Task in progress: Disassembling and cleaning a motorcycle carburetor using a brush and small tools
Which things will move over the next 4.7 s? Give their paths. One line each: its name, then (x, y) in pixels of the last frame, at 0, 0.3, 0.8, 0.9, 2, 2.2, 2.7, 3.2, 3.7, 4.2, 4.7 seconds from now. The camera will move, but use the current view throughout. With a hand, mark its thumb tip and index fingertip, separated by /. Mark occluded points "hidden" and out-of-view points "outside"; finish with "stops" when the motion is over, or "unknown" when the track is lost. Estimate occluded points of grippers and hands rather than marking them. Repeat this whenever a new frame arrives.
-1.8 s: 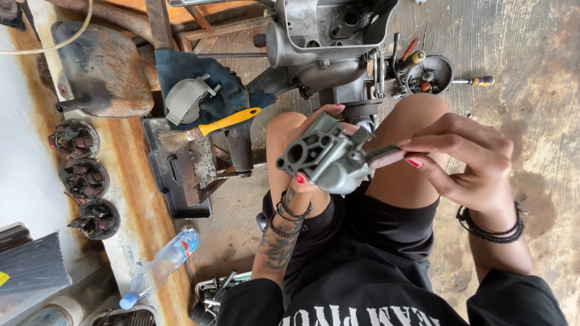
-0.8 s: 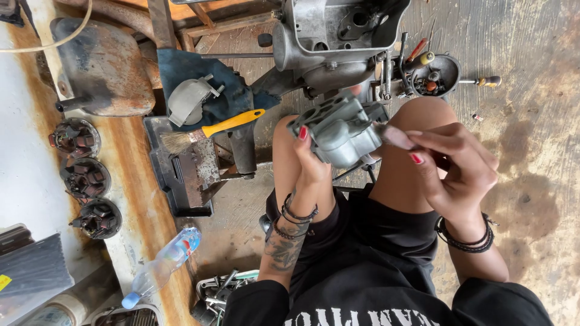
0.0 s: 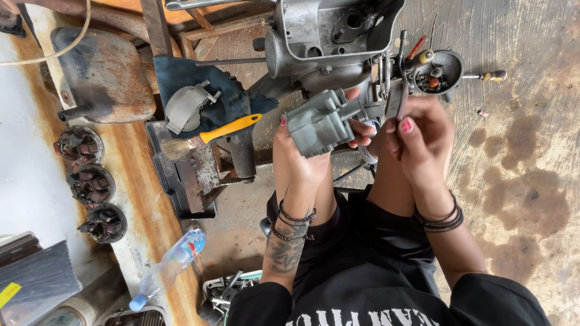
grey metal carburetor body: (322, 122) (328, 143) (328, 153) (333, 153) (328, 181) (319, 180) (309, 167) (334, 171) (329, 163) (382, 156) (445, 109)
flat reddish file: (397, 100) (371, 138) (394, 150) (385, 160) (368, 176) (355, 180) (417, 156) (395, 164) (390, 162) hidden hidden
left hand: (282, 128)/(358, 96) (289, 136)/(313, 114) (294, 161)/(344, 91) (300, 181)/(346, 95) (301, 180)/(360, 129) (285, 178)/(349, 139) (268, 163)/(334, 132) (315, 161)/(361, 132) (321, 134)/(369, 126) (351, 124)/(375, 75) (326, 84)/(372, 71)
right hand: (404, 124)/(400, 119) (382, 161)/(386, 143) (402, 170)/(405, 158) (404, 162)/(407, 151) (379, 176)/(376, 169) (361, 185)/(365, 180) (402, 163)/(400, 143) (367, 192)/(367, 146) (375, 184)/(383, 142) (485, 132)/(439, 142) (452, 109)/(461, 107)

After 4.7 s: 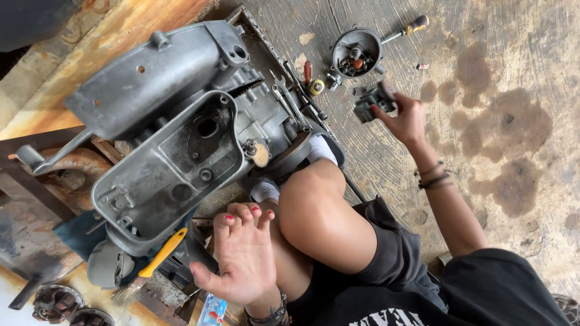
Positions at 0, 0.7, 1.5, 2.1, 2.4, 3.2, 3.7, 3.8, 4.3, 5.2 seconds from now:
grey metal carburetor body: (373, 102) (348, 103) (348, 108) (343, 107) (339, 110) (346, 106) stops
flat reddish file: hidden hidden hidden hidden hidden (275, 133) (201, 165) (200, 166) (195, 172) (200, 164)
left hand: (188, 269)/(230, 223) (187, 252)/(231, 233) (199, 242)/(235, 228) (204, 240)/(238, 227) (200, 241)/(234, 223) (215, 238)/(238, 229) (197, 257)/(220, 246) (202, 250)/(224, 233) (208, 245)/(230, 228) (206, 244)/(230, 228)
right hand: (377, 106)/(385, 100) (343, 113)/(346, 101) (346, 114)/(353, 99) (340, 106)/(351, 105) (337, 104)/(346, 96) (251, 123)/(253, 116) (197, 140)/(190, 148) (196, 145)/(200, 148) (190, 146)/(191, 153) (198, 141)/(202, 145)

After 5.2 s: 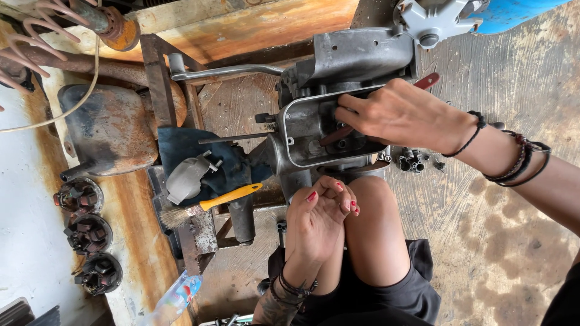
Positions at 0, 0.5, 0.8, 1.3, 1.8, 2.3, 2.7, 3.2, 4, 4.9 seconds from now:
flat reddish file: (349, 129) (382, 120) outside (463, 122) (455, 133) (434, 141) (435, 141) (439, 145) (450, 148) (396, 127)
thin dark gasket: hidden hidden (533, 93) (442, 129) hidden hidden hidden hidden hidden hidden
left hand: (314, 194)/(339, 192) (317, 189)/(341, 190) (317, 189)/(337, 190) (324, 179)/(339, 183) (325, 174)/(340, 177) (330, 174)/(349, 177) (323, 178)/(345, 179) (328, 185)/(351, 174) (255, 216)/(269, 204) (235, 196)/(245, 186)
right hand: (364, 110)/(361, 116) (390, 115)/(386, 104) (520, 106)/(532, 80) (441, 127)/(454, 127) (445, 142)/(453, 139) (437, 147)/(433, 136) (430, 150)/(434, 140) (426, 153)/(426, 154) (442, 165)/(443, 154) (399, 144)/(400, 142)

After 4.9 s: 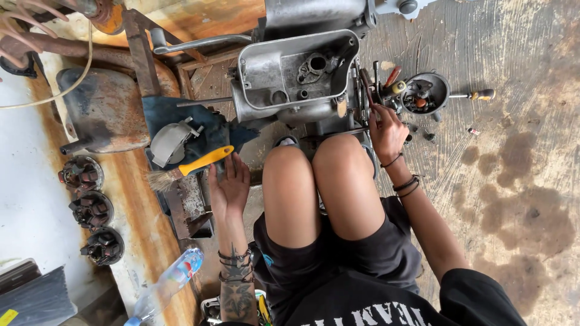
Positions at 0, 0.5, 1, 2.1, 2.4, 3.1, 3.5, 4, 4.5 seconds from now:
flat reddish file: (368, 93) (371, 86) (369, 86) (368, 107) stops
yellow-handled paintbrush: (192, 166) (192, 179) (174, 192) (141, 162) (160, 164) (121, 186) (376, 169) (436, 121) (394, 95)
left hand: (214, 165)/(226, 158) (213, 178)/(224, 177) (201, 202)/(200, 197) (155, 195)/(160, 186) (166, 208)/(159, 198) (94, 247)/(80, 252) (306, 151)/(298, 137) (328, 149)/(336, 139) (312, 129)/(315, 126)
right hand: (373, 111)/(374, 108) (371, 112)/(370, 107) (372, 116)/(368, 109) (383, 138)/(378, 128) (391, 145)/(381, 138) (427, 149)/(418, 141) (467, 208)/(482, 122) (460, 116)/(472, 116) (398, 89)/(406, 86)

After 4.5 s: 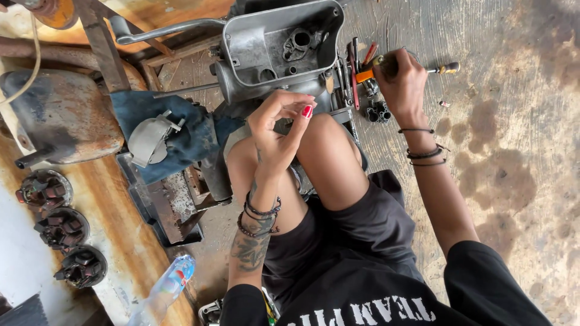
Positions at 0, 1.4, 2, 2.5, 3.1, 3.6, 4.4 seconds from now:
yellow-handled paintbrush: (376, 71) (365, 77) (366, 78) (362, 78) (364, 76) (367, 68) (392, 61)
right hand: (378, 64)/(387, 61) (365, 113)/(362, 84) (376, 90)/(371, 92) (373, 88)/(367, 90) (359, 87)/(369, 81) (376, 69)/(378, 75) (423, 65)/(419, 67)

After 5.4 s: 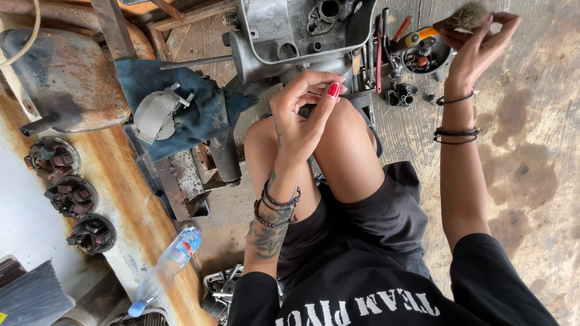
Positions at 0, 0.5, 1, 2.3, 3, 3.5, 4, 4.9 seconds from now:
yellow-handled paintbrush: (441, 27) (469, 64) (349, 70) (312, 69) (312, 71) (311, 70) (312, 73) (318, 71)
screwdriver with black and pale yellow handle: (407, 42) (407, 42) (407, 42) (484, 14) (414, 24) stops
dark L-shaped socket wrench: (385, 36) (385, 36) (385, 36) (385, 36) (385, 36) (385, 36) (390, 46) (390, 47)
left hand: (335, 85)/(340, 83) (370, 107)/(370, 85) (350, 77)/(353, 64) (335, 72)/(343, 64) (339, 71)/(345, 63) (339, 72)/(345, 68) (340, 73)/(346, 69) (347, 77)/(347, 72)
right hand: (496, 21)/(493, 18) (558, 56)/outside (453, 19)/(413, 14) (472, 1)/outside (402, 22)/(411, 14) (400, 35)/(422, 12) (384, 74)/(379, 76) (395, 77)/(389, 76)

